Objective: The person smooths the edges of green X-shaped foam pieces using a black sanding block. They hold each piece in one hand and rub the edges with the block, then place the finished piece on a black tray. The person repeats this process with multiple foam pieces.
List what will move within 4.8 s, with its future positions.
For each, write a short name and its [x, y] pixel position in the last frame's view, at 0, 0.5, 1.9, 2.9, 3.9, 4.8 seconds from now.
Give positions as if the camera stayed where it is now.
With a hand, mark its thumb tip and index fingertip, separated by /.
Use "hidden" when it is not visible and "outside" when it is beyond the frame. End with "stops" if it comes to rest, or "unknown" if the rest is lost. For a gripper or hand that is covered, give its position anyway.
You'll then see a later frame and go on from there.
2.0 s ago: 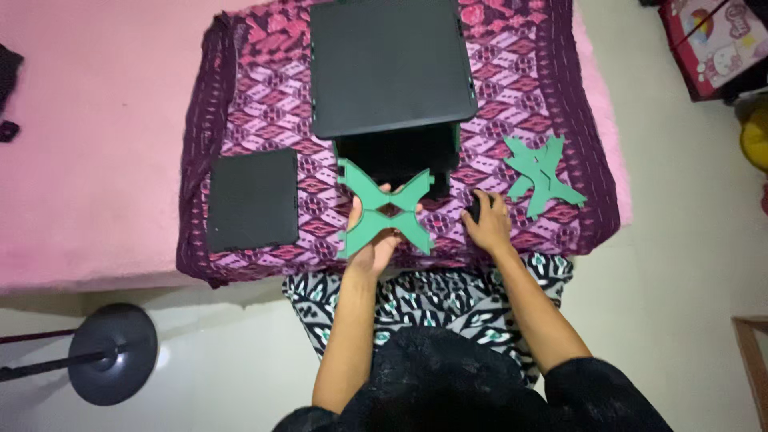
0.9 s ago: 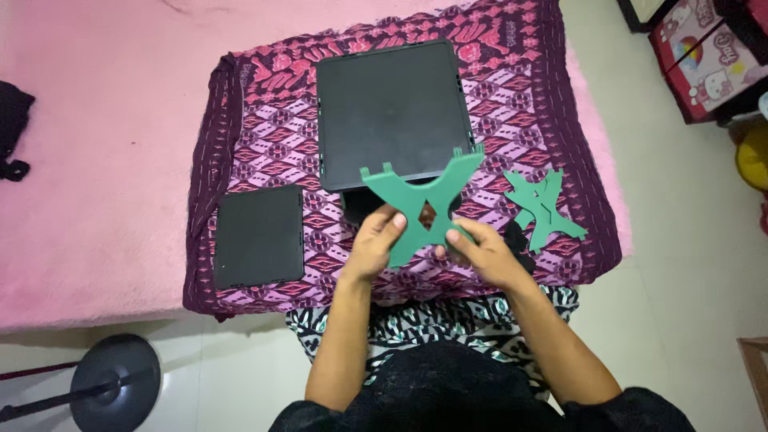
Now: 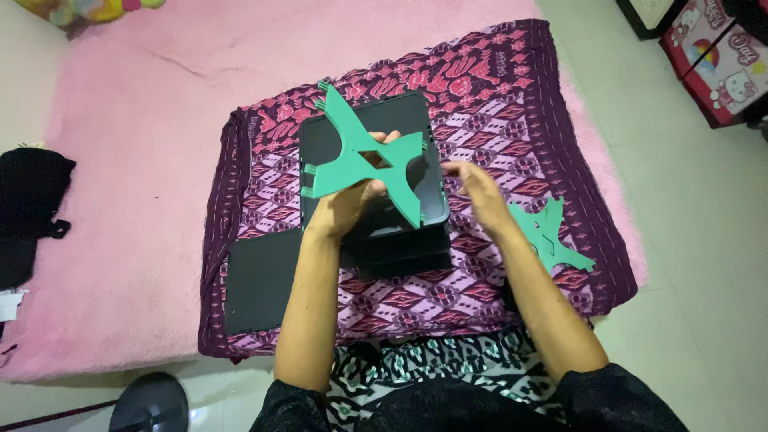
green X-shaped piece: [372, 158] [358, 151] [256, 170] [274, 174] [285, 167] [296, 157]
black tiered tray rack: [374, 182] [362, 185] [315, 207] [319, 206] [310, 205] [316, 197]
left hand: [388, 181]/[381, 135] [372, 177]/[361, 137] [294, 191]/[281, 148] [311, 193]/[301, 156] [320, 192]/[315, 179] [337, 197]/[332, 215]
right hand: [459, 160]/[439, 161] [425, 217]/[410, 181] [342, 241]/[335, 206] [341, 145]/[328, 139] [348, 151]/[340, 138] [357, 221]/[350, 192]

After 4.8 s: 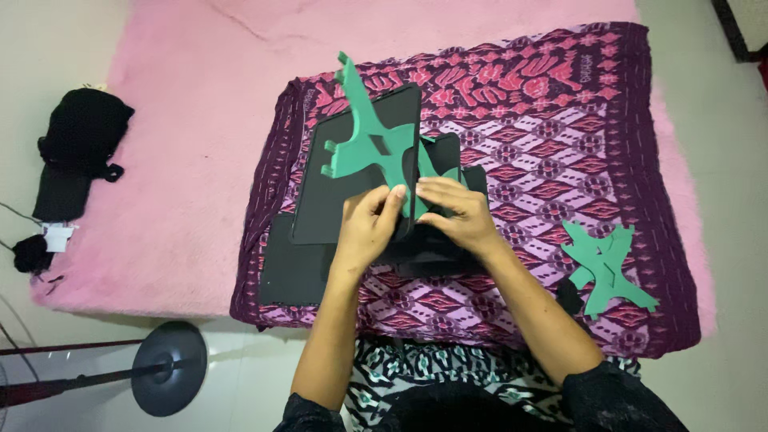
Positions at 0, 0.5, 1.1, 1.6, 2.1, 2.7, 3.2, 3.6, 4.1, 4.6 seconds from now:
green X-shaped piece: [378, 144] [539, 134] stops
green X-shaped piece: [608, 271] [608, 271] [608, 271] [608, 271] [608, 271] [617, 261] [593, 261] [465, 305] [409, 307] [399, 316]
black sanding block: [569, 300] [569, 300] [569, 300] [569, 300] [569, 300] [569, 300] [569, 300] [569, 300] [560, 314] [556, 324]
black tiered tray rack: [378, 186] [438, 176] [443, 180] stops
left hand: [400, 189]/[389, 207] [480, 245]/[473, 199] [460, 235]/[443, 195] [445, 246]/[428, 202] [544, 280]/[554, 266] [625, 256]/[635, 268] [609, 267]/[625, 246] [485, 289]/[497, 271] [434, 339]/[432, 268] [405, 327]/[420, 288]
right hand: [414, 217]/[413, 185] [502, 207]/[513, 165] [504, 243]/[500, 213] [478, 251]/[482, 213] [582, 264]/[587, 243] [593, 255]/[646, 232] [574, 268]/[624, 228] [474, 328]/[477, 285] [520, 310]/[551, 268] [544, 286]/[547, 274]

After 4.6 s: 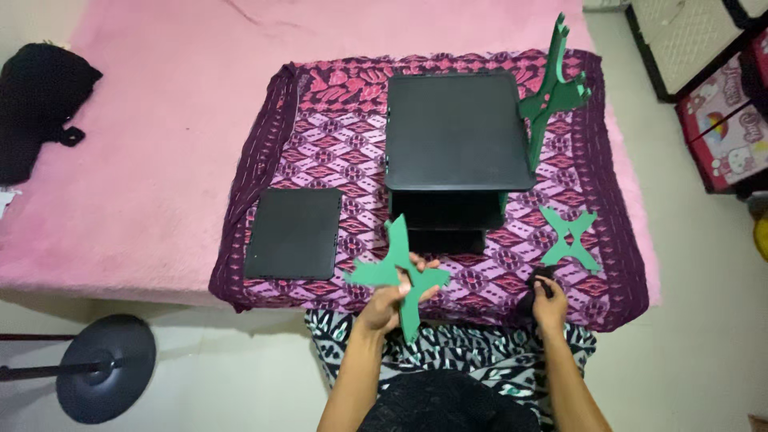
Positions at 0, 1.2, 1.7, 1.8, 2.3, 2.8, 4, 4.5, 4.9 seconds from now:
green X-shaped piece: [402, 276] [416, 244] [416, 251] [415, 255] [411, 256] [427, 252] [424, 254] [420, 266] [424, 263]
black sanding block: [536, 292] [502, 247] [421, 276] [429, 267] [473, 255] [438, 278] [413, 285] [462, 240] [442, 270]
left hand: [412, 282]/[421, 251] [435, 263]/[415, 218] [413, 234]/[429, 225] [412, 249]/[417, 227] [433, 277]/[413, 232] [427, 259]/[421, 226] [409, 249]/[407, 224] [442, 285]/[416, 248] [436, 275]/[415, 236]
right hand: [528, 256]/[530, 247] [504, 219]/[499, 204] [407, 291]/[404, 266] [415, 278]/[412, 256] [462, 258]/[462, 242] [434, 292]/[432, 262] [404, 295]/[400, 275] [452, 242]/[452, 227] [435, 277]/[432, 257]

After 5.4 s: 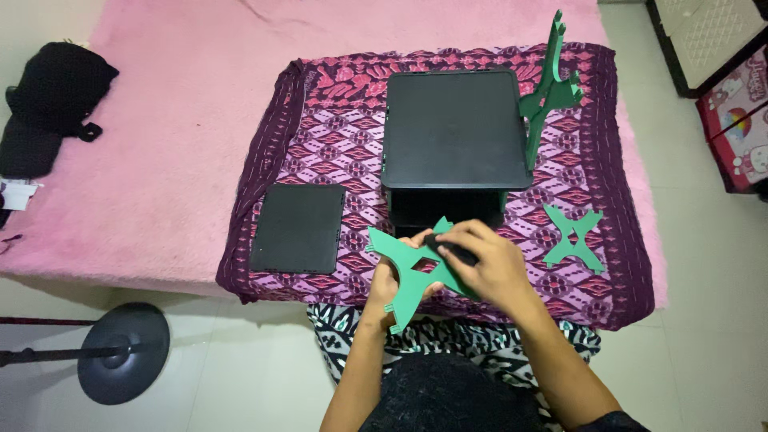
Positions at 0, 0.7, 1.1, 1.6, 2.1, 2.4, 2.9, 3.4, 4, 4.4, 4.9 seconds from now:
green X-shaped piece: [424, 265] [423, 240] [426, 237] [437, 229] [434, 236] [435, 235] [432, 239] [427, 238] [427, 234] [419, 229] [440, 235]
black sanding block: [451, 251] [433, 252] [452, 238] [428, 255] [482, 203] [452, 235] [429, 227] [477, 206] [427, 255] [474, 245] [442, 271]
left hand: [443, 288]/[420, 245] [436, 255]/[422, 215] [444, 261]/[425, 214] [433, 229]/[436, 206] [449, 262]/[432, 215] [432, 248]/[434, 218] [431, 238]/[433, 215] [444, 261]/[426, 219] [427, 246]/[426, 214] [438, 253]/[415, 210] [437, 239]/[439, 210]
right hand: [441, 252]/[440, 239] [424, 258]/[421, 242] [443, 242]/[442, 225] [419, 261]/[416, 245] [470, 203]/[472, 190] [444, 244]/[443, 222] [418, 231]/[418, 216] [466, 206]/[468, 194] [414, 259]/[413, 243] [462, 248]/[463, 233] [432, 284]/[429, 265]

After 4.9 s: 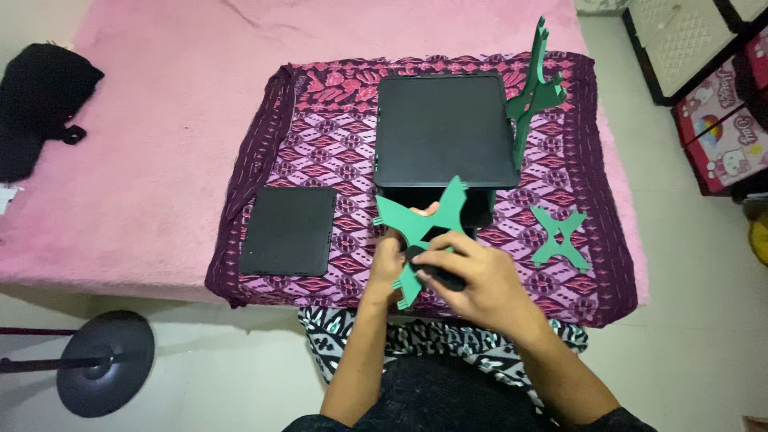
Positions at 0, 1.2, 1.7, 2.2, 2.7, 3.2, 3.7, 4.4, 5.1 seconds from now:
green X-shaped piece: [431, 234] [420, 237] [419, 238] [413, 234] [412, 236] [415, 223] [398, 219] [383, 206] [381, 222]
black sanding block: [433, 268] [423, 245] [463, 201] [414, 234] [457, 197] [403, 265] [440, 268] [414, 245] [412, 257]
left hand: [428, 238]/[430, 209] [421, 244]/[416, 218] [436, 261]/[415, 216] [413, 242]/[406, 214] [429, 258]/[407, 217] [391, 205]/[416, 200] [413, 236]/[393, 201] [325, 241]/[369, 170] [324, 248]/[379, 191]
right hand: [424, 281]/[421, 263] [410, 251]/[408, 233] [449, 200]/[450, 188] [402, 238]/[399, 222] [446, 195]/[447, 185] [391, 272]/[390, 258] [426, 270]/[425, 255] [405, 248]/[405, 231] [403, 256]/[403, 239]

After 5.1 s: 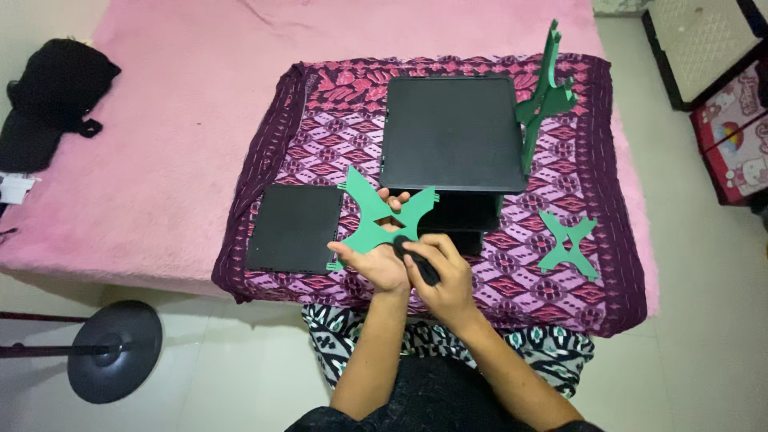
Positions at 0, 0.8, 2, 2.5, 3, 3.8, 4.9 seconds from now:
green X-shaped piece: [386, 223] [394, 236] [404, 238] [406, 241] [380, 234] [398, 232] [390, 237]
black sanding block: [416, 259] [431, 250] [415, 256] [455, 230] [433, 248] [425, 247] [439, 237]
left hand: [329, 247]/[386, 193] [342, 262]/[390, 206] [361, 256]/[413, 209] [363, 259]/[406, 211] [334, 263]/[380, 206] [325, 274]/[385, 183] [321, 266]/[359, 188]
right hand: [407, 259]/[408, 242] [420, 248]/[421, 234] [406, 260]/[405, 245] [444, 225]/[447, 212] [419, 251]/[419, 238] [411, 248]/[410, 233] [426, 235]/[429, 224]

